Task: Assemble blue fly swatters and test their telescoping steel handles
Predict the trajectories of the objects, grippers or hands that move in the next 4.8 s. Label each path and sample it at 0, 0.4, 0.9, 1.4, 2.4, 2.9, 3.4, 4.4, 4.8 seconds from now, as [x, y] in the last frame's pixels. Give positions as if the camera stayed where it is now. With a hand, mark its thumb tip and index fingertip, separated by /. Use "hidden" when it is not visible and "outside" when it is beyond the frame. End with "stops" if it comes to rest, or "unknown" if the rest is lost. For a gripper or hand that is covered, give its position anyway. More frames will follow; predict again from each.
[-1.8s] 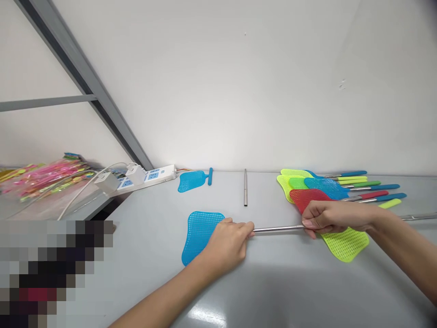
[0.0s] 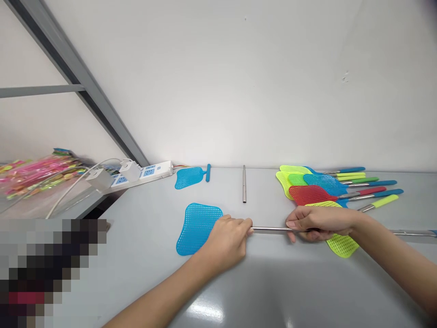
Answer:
blue fly swatter with extended steel handle: [284, 230] [282, 229] [280, 229] [279, 229] [278, 220] [278, 221] [277, 221] [282, 230] [281, 231]
left hand: [250, 230]/[246, 239] [250, 228]/[246, 237] [250, 228]/[247, 234] [251, 229]/[247, 235] [240, 215]/[238, 222] [240, 216]/[238, 225] [242, 217]/[238, 226] [242, 230]/[248, 231] [246, 234]/[250, 236]
right hand: [289, 228]/[294, 244] [285, 226]/[287, 242] [283, 224]/[286, 241] [283, 224]/[286, 240] [286, 223]/[289, 235] [283, 222]/[290, 234] [282, 221]/[289, 234] [286, 228]/[300, 240] [283, 231]/[297, 242]

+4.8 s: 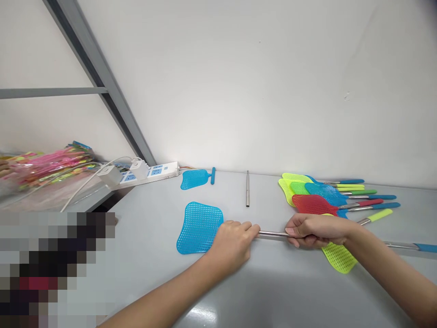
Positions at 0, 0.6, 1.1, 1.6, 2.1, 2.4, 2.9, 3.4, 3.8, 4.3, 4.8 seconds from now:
blue fly swatter with extended steel handle: [283, 235] [276, 243] [273, 254] [267, 246] [274, 231] [276, 227] [280, 226] [282, 238] [285, 251] [283, 257] [279, 258]
left hand: [249, 236]/[252, 239] [251, 245]/[256, 249] [263, 256]/[262, 260] [271, 250]/[256, 254] [253, 223]/[240, 229] [243, 212]/[235, 220] [240, 209]/[236, 216] [242, 237]/[258, 235] [255, 254]/[273, 247] [281, 274]/[279, 257] [281, 264]/[273, 261]
right hand: [285, 235]/[298, 247] [276, 244]/[284, 256] [272, 254]/[282, 268] [270, 248]/[277, 262] [289, 235]/[289, 247] [295, 233]/[294, 245] [298, 236]/[300, 249] [299, 244]/[310, 260] [298, 254]/[317, 273] [285, 260]/[306, 280] [277, 257]/[292, 279]

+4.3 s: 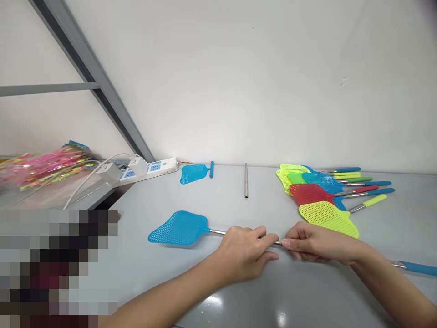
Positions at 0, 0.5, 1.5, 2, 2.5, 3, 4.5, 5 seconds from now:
blue fly swatter with extended steel handle: [279, 242] [276, 243] [273, 230] [275, 237] [276, 241] [279, 234] [291, 248] [288, 249]
left hand: [277, 257]/[276, 243] [278, 248]/[270, 246] [262, 229]/[243, 230] [266, 237]/[250, 238] [264, 239]/[254, 244] [261, 232]/[251, 235] [265, 251]/[261, 253] [267, 252]/[261, 253]
right hand: [281, 245]/[301, 261] [274, 242]/[288, 261] [278, 231]/[290, 250] [281, 236]/[296, 255] [279, 238]/[292, 260] [285, 231]/[289, 250] [293, 244]/[315, 265] [288, 247]/[308, 266]

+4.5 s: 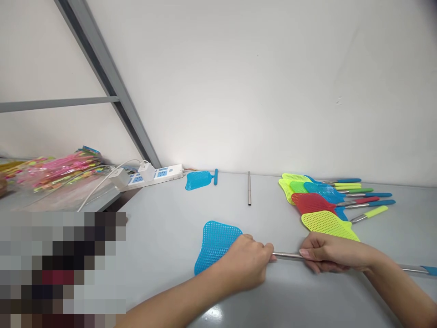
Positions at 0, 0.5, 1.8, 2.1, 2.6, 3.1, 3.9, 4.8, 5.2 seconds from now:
blue fly swatter with extended steel handle: [295, 256] [292, 257] [290, 241] [291, 238] [288, 245] [288, 248] [294, 254] [290, 247] [289, 239]
left hand: [269, 258]/[265, 261] [271, 260]/[265, 261] [241, 203]/[235, 192] [235, 197]/[227, 192] [235, 201]/[229, 198] [235, 203]/[232, 202] [241, 208]/[239, 208] [240, 204]/[241, 201] [230, 194]/[228, 189]
right hand: [297, 252]/[320, 275] [292, 255]/[312, 275] [296, 239]/[302, 259] [295, 236]/[303, 256] [286, 243]/[299, 261] [285, 244]/[298, 263] [287, 248]/[299, 266] [286, 247]/[285, 258] [293, 242]/[297, 253]

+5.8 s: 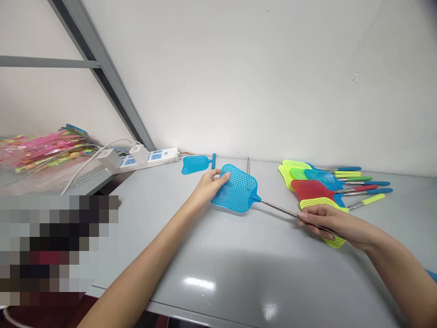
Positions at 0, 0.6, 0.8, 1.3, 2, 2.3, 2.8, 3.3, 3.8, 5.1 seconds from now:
blue fly swatter with extended steel handle: [295, 215] [296, 214] [296, 216] [295, 220] [296, 227] [300, 223] [304, 220] [307, 219] [306, 218] [312, 225]
left hand: [233, 172]/[230, 175] [232, 174]/[233, 183] [230, 177]/[230, 187] [229, 185]/[229, 199] [233, 191]/[232, 205] [233, 188]/[229, 203] [226, 185]/[233, 195] [236, 193]/[233, 191] [245, 191]/[242, 189] [260, 204]/[256, 205]
right hand: [300, 214]/[309, 229] [300, 214]/[309, 229] [299, 216]/[307, 230] [296, 220]/[311, 236] [291, 222]/[305, 240] [297, 221]/[309, 240] [304, 218]/[315, 238] [305, 215]/[314, 236] [305, 218]/[311, 235] [303, 222]/[315, 241]

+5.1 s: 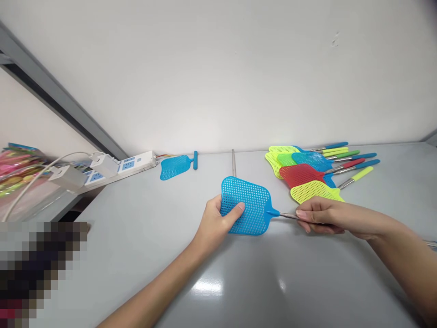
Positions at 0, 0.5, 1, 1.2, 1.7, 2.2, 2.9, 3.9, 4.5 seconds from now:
blue fly swatter with extended steel handle: [305, 219] [287, 228] [281, 232] [281, 233] [283, 233] [286, 232] [276, 218] [284, 213] [283, 227]
left hand: [246, 205]/[243, 206] [235, 197]/[233, 198] [230, 199]/[231, 199] [230, 199]/[231, 199] [231, 197]/[230, 201] [233, 194]/[229, 201] [215, 182]/[213, 190] [208, 186]/[214, 189] [218, 205]/[221, 198]
right hand: [295, 216]/[309, 234] [279, 220]/[289, 238] [272, 222]/[281, 244] [271, 223]/[281, 245] [274, 222]/[279, 244] [272, 221]/[278, 242] [280, 219]/[281, 235] [289, 215]/[293, 231] [284, 223]/[299, 238]

